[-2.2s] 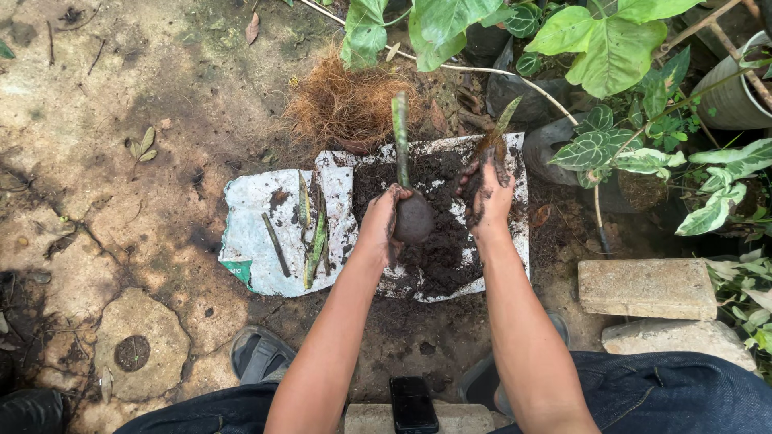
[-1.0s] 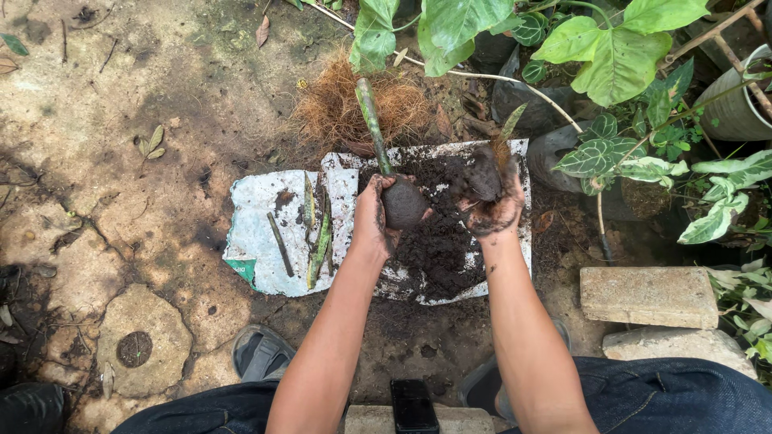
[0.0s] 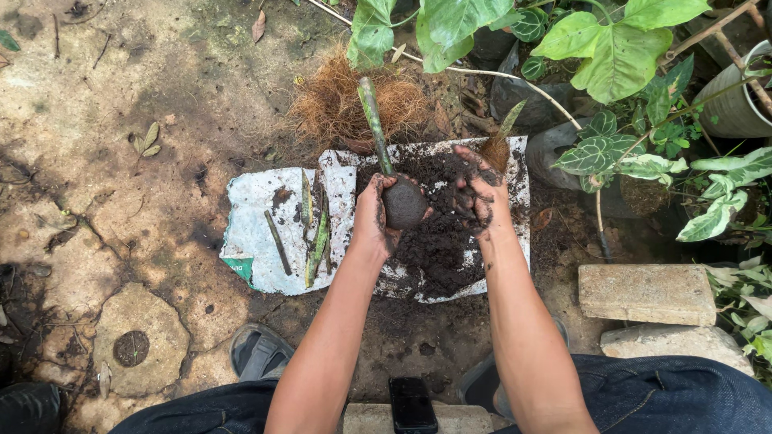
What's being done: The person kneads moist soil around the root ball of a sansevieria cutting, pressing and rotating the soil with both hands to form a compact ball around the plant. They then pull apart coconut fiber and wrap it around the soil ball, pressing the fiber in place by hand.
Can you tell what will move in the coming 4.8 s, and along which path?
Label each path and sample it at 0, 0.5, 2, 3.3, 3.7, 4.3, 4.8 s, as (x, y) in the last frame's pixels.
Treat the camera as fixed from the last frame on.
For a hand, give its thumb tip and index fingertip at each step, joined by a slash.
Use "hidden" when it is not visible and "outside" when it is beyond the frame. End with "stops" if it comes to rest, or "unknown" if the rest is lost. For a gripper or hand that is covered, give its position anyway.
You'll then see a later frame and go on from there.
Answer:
sansevieria cutting with dark soil ball: (402, 201) (403, 206) (419, 228) (402, 214) (397, 205) (393, 203) (403, 204)
clump of moist soil: (466, 199) (480, 181) (472, 179) (438, 210) (440, 214) (467, 202) (478, 186)
left hand: (389, 178)/(400, 179) (388, 183)/(402, 184) (417, 202)/(428, 207) (394, 187)/(410, 186) (384, 181)/(402, 180) (379, 180)/(403, 178) (389, 177)/(411, 175)
right hand: (469, 168)/(460, 152) (463, 172)/(478, 170) (510, 159)/(477, 164) (429, 220)/(430, 202) (440, 197)/(435, 189) (471, 176)/(462, 166) (482, 165)/(482, 163)

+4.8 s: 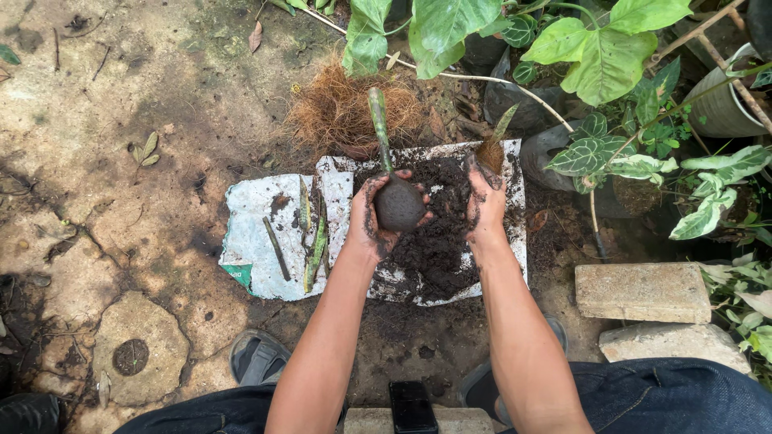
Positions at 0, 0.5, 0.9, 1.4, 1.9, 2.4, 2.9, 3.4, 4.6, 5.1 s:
sansevieria cutting with dark soil ball: (398, 204) (409, 200) (415, 204) (409, 187) (408, 204) (430, 217) (413, 214) (420, 222) (434, 206) (415, 222)
clump of moist soil: (473, 187) (435, 166) (437, 185) hidden hidden hidden hidden hidden hidden hidden
left hand: (384, 177)/(406, 176) (388, 173)/(404, 176) (386, 170)/(412, 180) (387, 175)/(406, 193) (404, 188)/(408, 183) (431, 212)/(431, 202) (395, 187)/(417, 195) (409, 201)/(419, 221) (406, 177)/(412, 178) (400, 193)/(409, 194)
right hand: (476, 166)/(477, 164) (442, 173)/(438, 154) (427, 188)/(427, 170) (408, 190)/(401, 175) (457, 174)/(441, 149) (446, 187)/(415, 184) (430, 209)/(421, 190) (415, 193)/(412, 203) (487, 174)/(435, 164) (445, 203)/(427, 195)

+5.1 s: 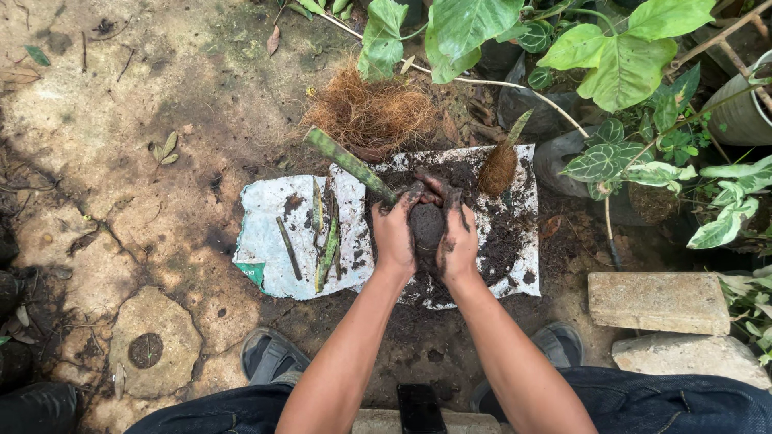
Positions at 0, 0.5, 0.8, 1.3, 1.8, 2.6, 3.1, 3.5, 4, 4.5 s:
sansevieria cutting with dark soil ball: (426, 223) (435, 212) (426, 210) (433, 221) (451, 212) (440, 223) (444, 211) (423, 203) (435, 224) (459, 207)
left hand: (411, 192)/(421, 193) (423, 182)/(434, 189) (399, 174)/(417, 175) (431, 199)/(435, 205) (442, 190)/(454, 185) (443, 209)/(447, 198) (421, 188)/(433, 178) (387, 182)/(420, 181) (419, 207)/(440, 204) (429, 183)/(441, 178)
right hand: (457, 203)/(439, 196) (459, 183)/(433, 189) (493, 167)/(439, 164) (443, 201)/(439, 188) (488, 178)/(448, 183) (468, 200)/(444, 196) (482, 181)/(446, 179) (473, 188)/(453, 169) (455, 206)/(442, 203) (495, 173)/(456, 171)

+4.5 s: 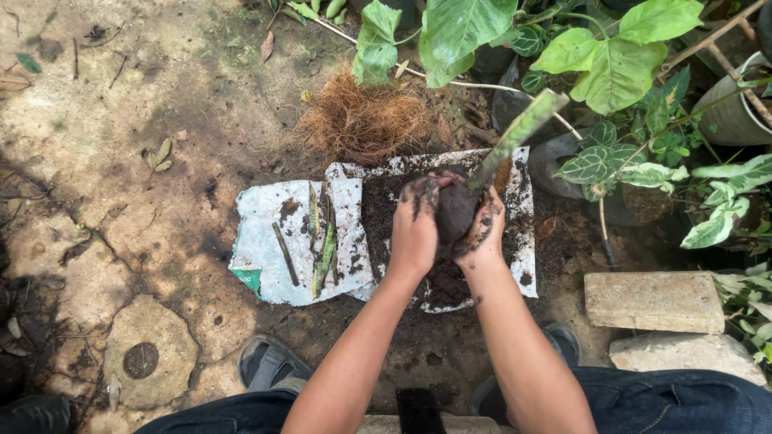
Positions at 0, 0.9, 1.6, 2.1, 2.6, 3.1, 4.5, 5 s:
sansevieria cutting with dark soil ball: (455, 210) (427, 226) (446, 205) (430, 216) (429, 225) (442, 215) (444, 217) (408, 209)
left hand: (424, 186)/(437, 180) (416, 202)/(432, 211) (418, 180)/(442, 185) (407, 192)/(425, 190) (419, 207)/(435, 216) (422, 183)/(423, 186) (424, 199)/(435, 197) (379, 176)/(409, 174)
right hand: (490, 175)/(451, 173) (444, 195)/(429, 199) (496, 172)/(443, 167) (456, 193)/(438, 181) (447, 205)/(437, 193) (476, 173)/(440, 179) (460, 187)/(439, 196) (467, 170)/(433, 161)

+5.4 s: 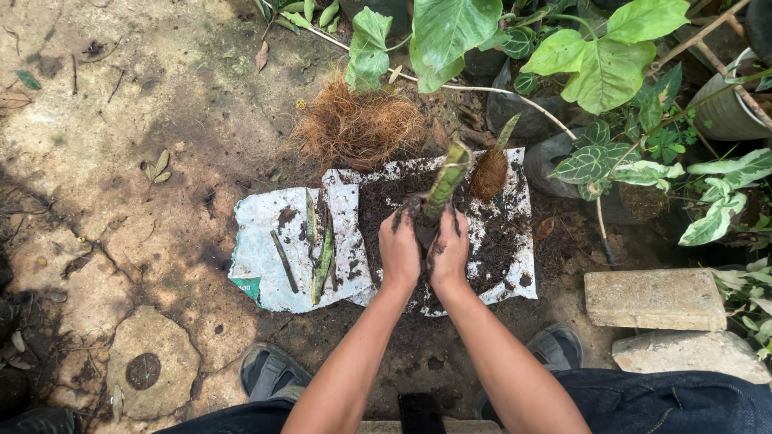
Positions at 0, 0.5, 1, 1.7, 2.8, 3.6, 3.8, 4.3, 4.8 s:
sansevieria cutting with dark soil ball: (425, 227) (438, 224) (422, 200) (428, 228) (420, 204) (426, 224) (436, 218) (396, 209) (424, 226)
left hand: (409, 209)/(425, 210) (420, 209)/(433, 206) (386, 184)/(418, 182) (408, 213)/(430, 221) (389, 181)/(413, 179) (408, 207)/(419, 211) (411, 201)/(423, 198) (365, 181)/(402, 178) (409, 211)/(429, 219)
right hand: (445, 210)/(437, 204) (454, 202)/(435, 202) (475, 172)/(433, 173) (443, 215)/(430, 222) (448, 176)/(426, 163) (443, 200)/(422, 206) (449, 189)/(419, 194) (456, 179)/(422, 165) (444, 206)/(433, 220)

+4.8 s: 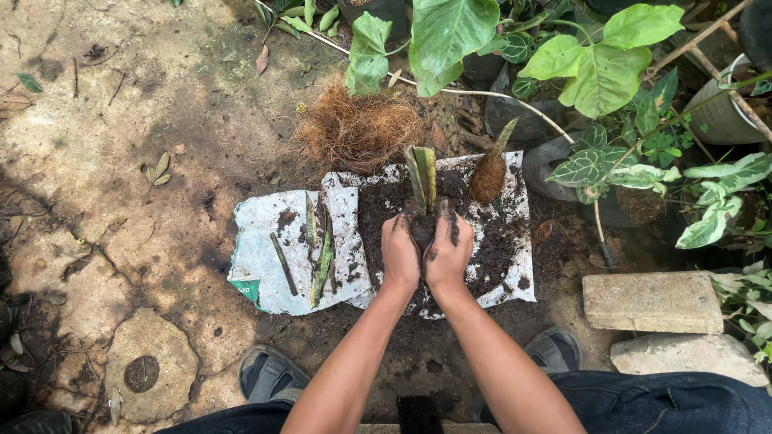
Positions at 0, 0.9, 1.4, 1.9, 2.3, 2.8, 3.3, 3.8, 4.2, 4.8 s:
sansevieria cutting with dark soil ball: (423, 230) (400, 209) (426, 224) (438, 213) (428, 205) (427, 227) (439, 228) (419, 236) (402, 225) (411, 238)
left hand: (409, 215)/(428, 223) (367, 182)/(403, 179) (406, 208)/(425, 216) (416, 197)/(428, 196) (393, 184)/(423, 183) (411, 207)/(423, 209) (418, 215)/(430, 213) (403, 191)/(416, 203) (372, 189)/(386, 187) (398, 209)/(412, 212)
right hand: (443, 211)/(432, 224) (448, 191)/(428, 174) (447, 204)/(430, 203) (460, 188)/(439, 192) (480, 174)/(438, 176) (452, 206)/(428, 204) (456, 208)/(434, 205) (445, 188)/(424, 198) (437, 239)/(419, 207) (419, 247)/(415, 216)

